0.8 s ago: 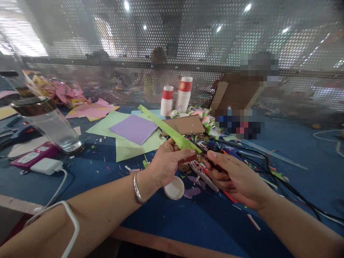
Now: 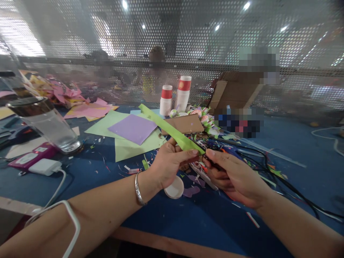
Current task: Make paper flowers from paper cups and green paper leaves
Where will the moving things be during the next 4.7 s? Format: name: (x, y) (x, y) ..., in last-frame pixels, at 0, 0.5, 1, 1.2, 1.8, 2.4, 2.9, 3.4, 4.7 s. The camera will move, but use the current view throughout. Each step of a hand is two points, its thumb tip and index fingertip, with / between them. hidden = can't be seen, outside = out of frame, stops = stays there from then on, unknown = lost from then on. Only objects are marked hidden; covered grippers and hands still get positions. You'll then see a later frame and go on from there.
green paper strip: (171, 131) (173, 129) (172, 126) (172, 131) (174, 134) (176, 137) (178, 137) (179, 133) (183, 142)
dark scissors: (210, 159) (211, 158) (208, 156) (209, 155) (209, 156) (207, 152) (208, 151) (209, 154) (207, 151)
left hand: (203, 152)/(193, 142) (202, 146)/(192, 141) (193, 140)/(189, 139) (196, 143)/(192, 143) (200, 148)/(199, 148) (204, 151)/(199, 148) (204, 152)/(201, 149) (195, 141)/(192, 142) (200, 148)/(199, 148)
right hand: (207, 148)/(208, 166) (208, 148)/(209, 167) (207, 149)/(210, 167) (207, 149)/(210, 167) (208, 151)/(211, 167) (209, 151)/(217, 166) (210, 150)/(216, 164) (208, 150)/(218, 165) (208, 150)/(210, 164)

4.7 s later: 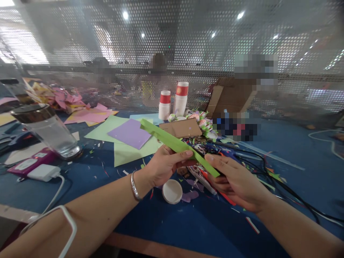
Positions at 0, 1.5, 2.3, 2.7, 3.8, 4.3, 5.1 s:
green paper strip: (180, 146) (184, 150) (188, 150) (187, 152) (186, 148) (181, 144) (183, 145)
left hand: (197, 152)/(196, 152) (201, 161)/(198, 161) (196, 153)/(194, 154) (197, 157)/(191, 155) (189, 142)/(188, 142) (180, 134)/(185, 138) (176, 130)/(173, 135)
right hand: (204, 154)/(207, 168) (203, 156)/(211, 171) (205, 155)/(203, 169) (204, 157)/(205, 172) (207, 154)/(214, 171) stops

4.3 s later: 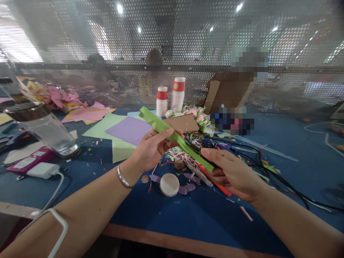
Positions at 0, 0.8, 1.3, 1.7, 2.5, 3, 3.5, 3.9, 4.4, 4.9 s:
green paper strip: (177, 138) (179, 140) (186, 145) (193, 149) (195, 153) (194, 153) (194, 153) (193, 153) (194, 153) (198, 157)
left hand: (176, 129)/(180, 133) (171, 126)/(169, 131) (185, 138)/(186, 141) (191, 145)/(190, 146) (191, 148)/(191, 149) (194, 151)/(192, 148) (194, 152)/(193, 148) (195, 152)/(193, 150) (194, 153)/(193, 150) (189, 142)/(192, 149)
right hand: (200, 148)/(209, 162) (199, 149)/(208, 164) (199, 148)/(201, 163) (201, 149)/(202, 165) (199, 151)/(197, 163) (199, 151)/(204, 165) (198, 150)/(203, 165) (199, 150)/(203, 164) (199, 151)/(202, 165) (198, 150)/(205, 169)

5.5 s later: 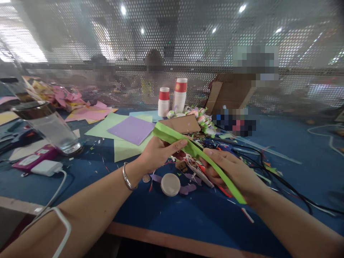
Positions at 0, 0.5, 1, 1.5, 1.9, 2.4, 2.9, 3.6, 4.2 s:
green paper strip: (199, 152) (186, 153) (186, 152) (183, 151) (186, 152) (186, 145) (182, 146) (180, 151) (184, 154)
dark scissors: (202, 147) hidden hidden hidden hidden hidden hidden hidden (204, 156)
left hand: (191, 141)/(189, 145) (189, 143)/(184, 144) (199, 153)/(192, 154) (189, 137)/(185, 142) (177, 124)/(177, 130) (179, 133)/(178, 130) (174, 125)/(171, 128) (169, 124)/(167, 125) (173, 125)/(168, 124)
right hand: (203, 149)/(204, 165) (207, 143)/(209, 159) (196, 152)/(197, 161) (197, 151)/(198, 162) (197, 153)/(198, 163) (197, 151)/(199, 158) (196, 155)/(196, 158) (200, 153)/(198, 165) (198, 154)/(198, 172)

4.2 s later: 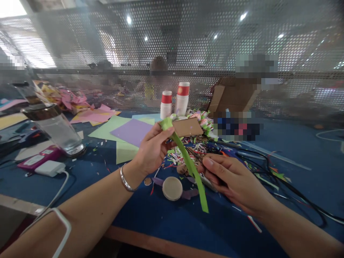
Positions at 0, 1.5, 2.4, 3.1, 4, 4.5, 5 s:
green paper strip: (187, 157) (181, 156) (182, 155) (182, 156) (183, 157) (188, 160) (193, 160)
dark scissors: (207, 159) (208, 169) (206, 167) (206, 169) (205, 169) (208, 168) (207, 165)
left hand: (176, 127)/(171, 126) (177, 140)/(170, 132) (177, 135)/(170, 130) (177, 136)/(171, 131) (179, 137)/(172, 133) (185, 142)/(180, 138) (188, 147)/(184, 141)

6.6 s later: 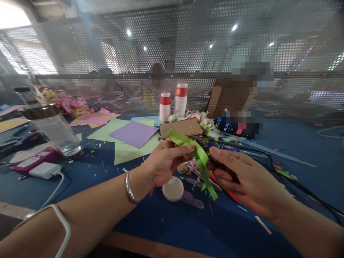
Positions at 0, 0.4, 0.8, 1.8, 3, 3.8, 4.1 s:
green paper strip: (197, 151) (198, 152) (204, 155) (209, 161) (208, 163) (210, 159) (211, 158)
left hand: (199, 147)/(194, 144) (200, 149)/(194, 146) (201, 150)/(195, 147) (201, 142)/(199, 148) (196, 142)/(195, 149) (203, 149)/(195, 161) (202, 149)/(195, 161)
right hand: (207, 148)/(210, 168) (209, 151)/(211, 170) (205, 151)/(211, 170) (206, 150)/(211, 168) (207, 147)/(219, 171) (207, 148)/(209, 169) (207, 148)/(210, 171)

